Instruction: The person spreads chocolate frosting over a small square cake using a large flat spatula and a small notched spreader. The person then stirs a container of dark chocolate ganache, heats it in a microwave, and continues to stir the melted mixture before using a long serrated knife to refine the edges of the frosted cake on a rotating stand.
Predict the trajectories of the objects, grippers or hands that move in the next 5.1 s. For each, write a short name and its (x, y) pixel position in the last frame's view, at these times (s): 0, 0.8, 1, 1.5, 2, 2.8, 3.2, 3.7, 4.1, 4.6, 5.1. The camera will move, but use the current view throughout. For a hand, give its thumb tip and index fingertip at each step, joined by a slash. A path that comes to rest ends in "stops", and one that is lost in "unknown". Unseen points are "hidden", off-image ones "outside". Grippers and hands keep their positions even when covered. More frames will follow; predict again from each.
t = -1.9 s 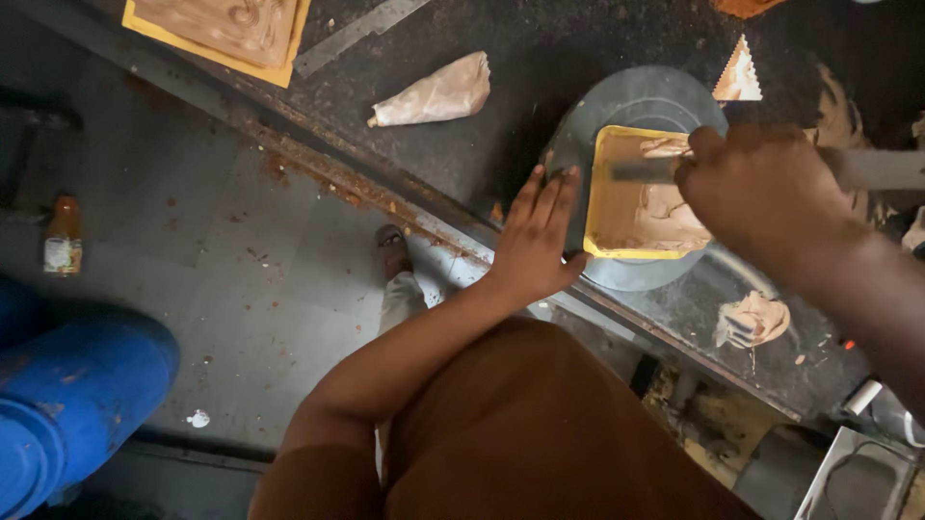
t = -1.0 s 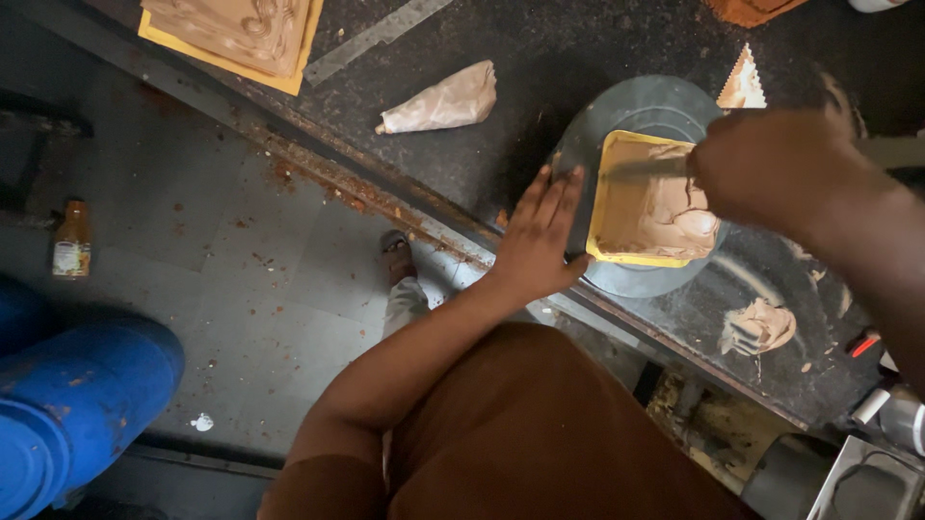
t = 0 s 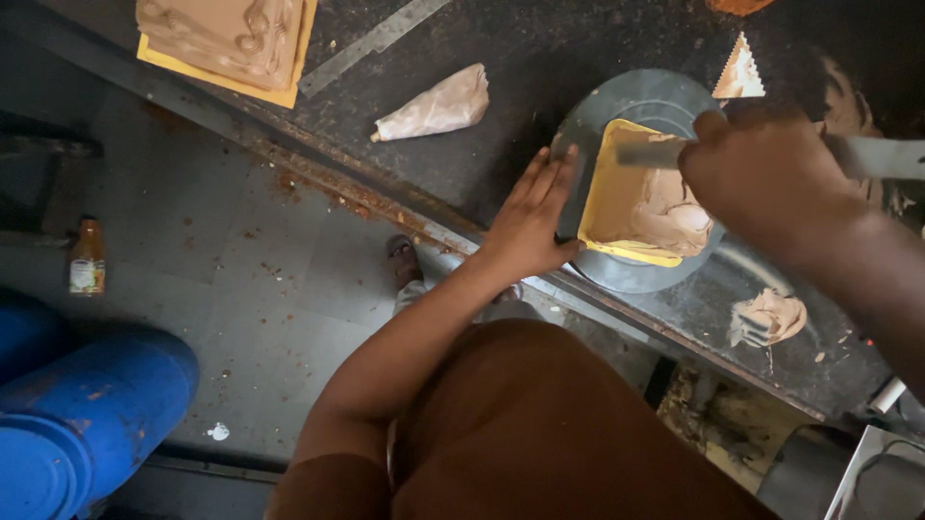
long flat metal spatula: (788, 156) (787, 132) (781, 157) (787, 217) (807, 175) (788, 211) (826, 238) (820, 280) (657, 329) (873, 243) (810, 151)
small square frosted cake on yellow board: (650, 195) (650, 195) (650, 195) (650, 195) (651, 194) (647, 186) (652, 177) (649, 173) (621, 178) (646, 156) (647, 169)
round grey cake turntable: (643, 182) (643, 182) (643, 182) (643, 182) (646, 183) (642, 180) (646, 168) (648, 167) (622, 177) (639, 166) (636, 178)
left hand: (578, 246)/(569, 150) (580, 246)/(571, 149) (579, 244)/(570, 146) (581, 242)/(572, 142) (571, 235)/(537, 149) (555, 206)/(530, 143) (553, 177)/(524, 118) (551, 194)/(535, 156) (526, 184)/(519, 167) (547, 209)/(537, 177) (554, 214)/(539, 175)
right hand: (730, 181)/(713, 161) (734, 160)/(715, 154) (719, 183)/(714, 178) (704, 239)/(701, 237) (729, 183)/(725, 170) (690, 235)/(677, 226) (721, 263)/(715, 260) (793, 309)/(794, 304) (656, 335)/(645, 340) (752, 220)/(753, 202) (699, 177)/(698, 175)

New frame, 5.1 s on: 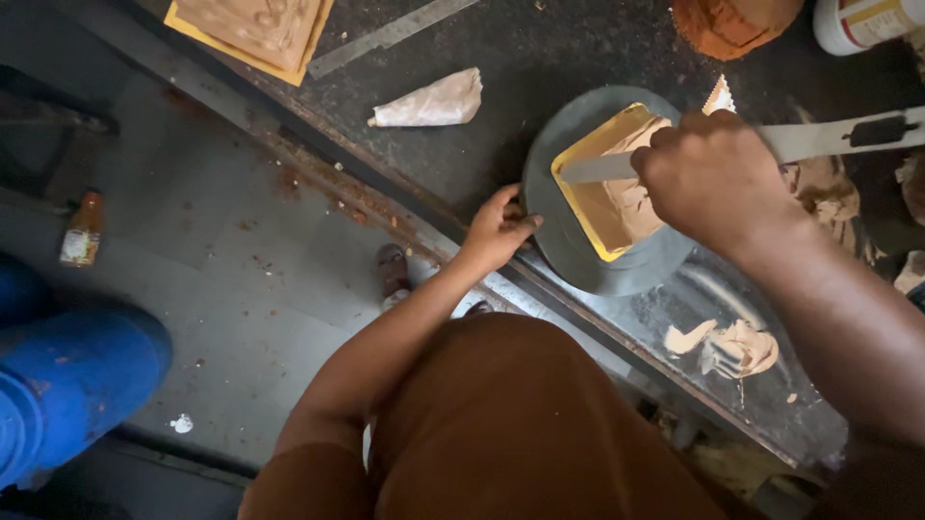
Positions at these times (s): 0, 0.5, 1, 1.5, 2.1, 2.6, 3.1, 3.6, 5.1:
long flat metal spatula: (752, 146) (767, 174) (812, 319) (615, 379) (753, 224) (744, 199) (757, 233) (759, 328) (750, 229)
small square frosted cake on yellow board: (622, 181) (626, 189) (625, 193) (613, 216) (629, 199) (630, 203) (627, 209) (632, 212) (632, 229)
round grey cake turntable: (613, 189) (620, 198) (616, 203) (602, 219) (612, 201) (615, 204) (611, 211) (613, 210) (620, 219)
left hand: (538, 221)/(526, 186) (542, 221)/(525, 187) (532, 223)/(507, 192) (516, 221)/(502, 192) (535, 244)/(522, 210) (539, 244)/(524, 210) (533, 243)/(518, 209) (535, 243)/(517, 217) (540, 255)/(530, 225)
right hand: (661, 168)/(661, 169) (677, 201)/(675, 199) (773, 315)/(779, 310) (617, 387)/(607, 388) (681, 222)/(671, 212) (665, 210)/(664, 213) (679, 246)/(678, 249) (758, 330)/(763, 330) (671, 247)/(666, 246)

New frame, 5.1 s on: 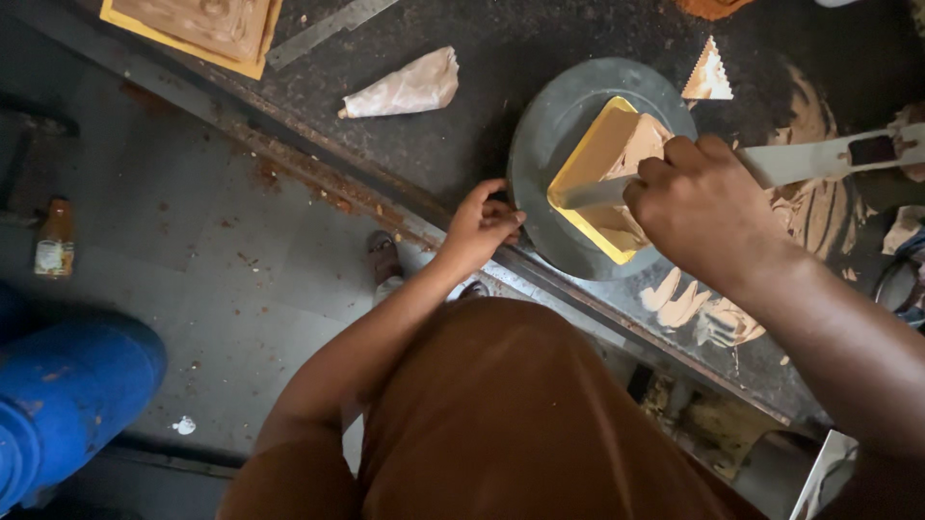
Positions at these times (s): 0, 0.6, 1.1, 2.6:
long flat metal spatula: (752, 168) (790, 264) (660, 316) (758, 222)
small square frosted cake on yellow board: (619, 179) (626, 196) (601, 187) (612, 191)
right hand: (659, 197)/(654, 197) (705, 290)/(699, 289) (654, 322)/(668, 321) (660, 246)/(659, 244)

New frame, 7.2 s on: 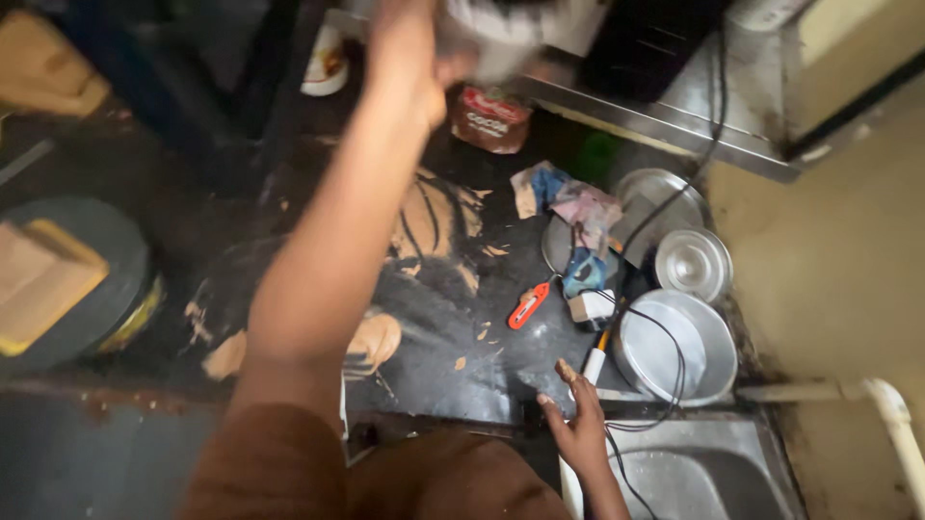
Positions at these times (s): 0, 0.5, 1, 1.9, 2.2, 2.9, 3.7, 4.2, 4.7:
white tub of dark chocolate: (503, 32) (493, 186) (372, 278) (267, 322) (197, 360) (173, 393) (283, 285) (251, 339) (196, 341)
left hand: outside/(446, 5) (431, 232)/(422, 224) (253, 326)/(257, 308) (169, 310)/(207, 275) (78, 351)/(154, 278) outside/(70, 263) (185, 318)/(201, 281) (156, 317)/(195, 301) (117, 375)/(146, 328)
right hand: (542, 398)/(560, 364) (542, 295)/(553, 263) (411, 299)/(422, 287) (348, 323)/(316, 291) (320, 330)/(275, 307) (297, 339)/(271, 308) (335, 293)/(328, 278) (269, 377)/(274, 338) (271, 384)/(271, 342)

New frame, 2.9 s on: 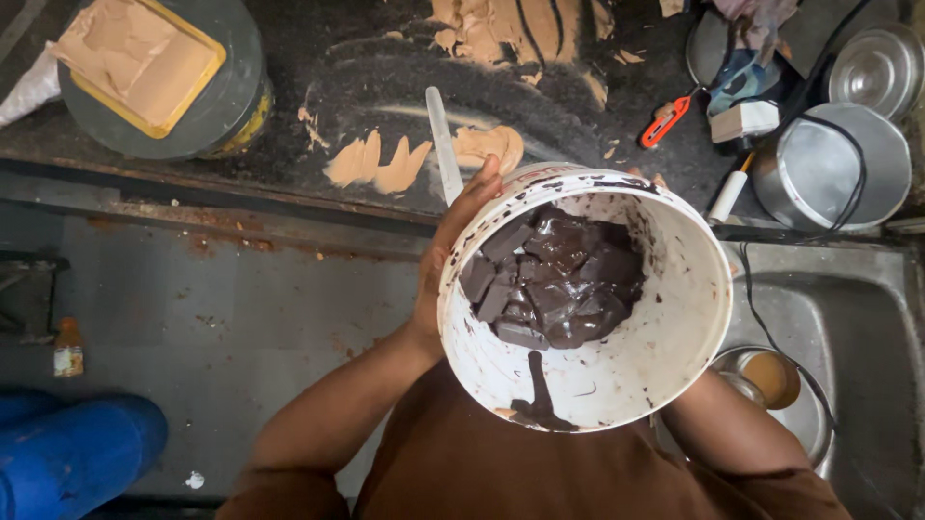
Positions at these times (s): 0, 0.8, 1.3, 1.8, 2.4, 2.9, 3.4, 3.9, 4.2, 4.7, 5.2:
white tub of dark chocolate: (584, 296) (566, 192) (527, 244) (505, 246) (537, 257) (580, 222) outside outside outside outside outside
left hand: (433, 253)/(499, 180) (476, 224)/(477, 189) (427, 223)/(450, 208) (446, 276)/(451, 234) (448, 246)/(469, 222) (497, 209)/(518, 135) outside outside outside outside outside
right hand: (667, 248)/(593, 216) (634, 200)/(606, 184) (576, 280)/(566, 243) (592, 286)/(567, 247) (658, 286)/(589, 238) (623, 261)/(634, 210) unknown

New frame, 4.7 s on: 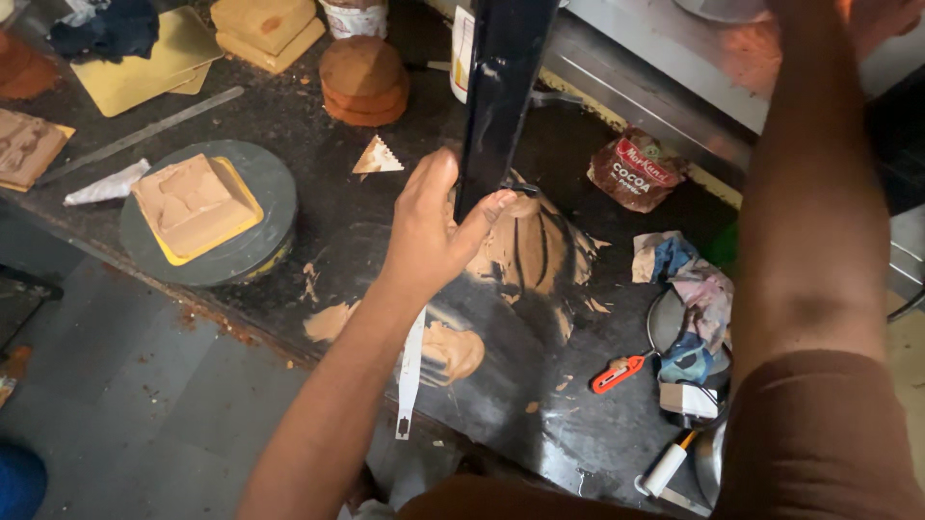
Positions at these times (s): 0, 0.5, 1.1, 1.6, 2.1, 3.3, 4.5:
white tub of dark chocolate: (721, 9) (735, 21) (704, 22) (760, 39) (755, 42) (739, 54) hidden
black microwave door: (503, 94) (513, 98) (518, 100) (513, 100) (509, 104) (551, 113) (763, 58)
left hand: (511, 196)/(464, 177) (516, 198)/(472, 179) (517, 204)/(478, 179) (510, 205)/(469, 181) (509, 211)/(468, 187) (537, 222)/(501, 181) (578, 373)/(592, 306)
right hand: (816, 10)/(844, 6) (815, 3)/outside (804, 14)/(857, 9) (822, 15)/(885, 17) (829, 21)/(905, 27) (788, 61)/(830, 32) (865, 228)/outside

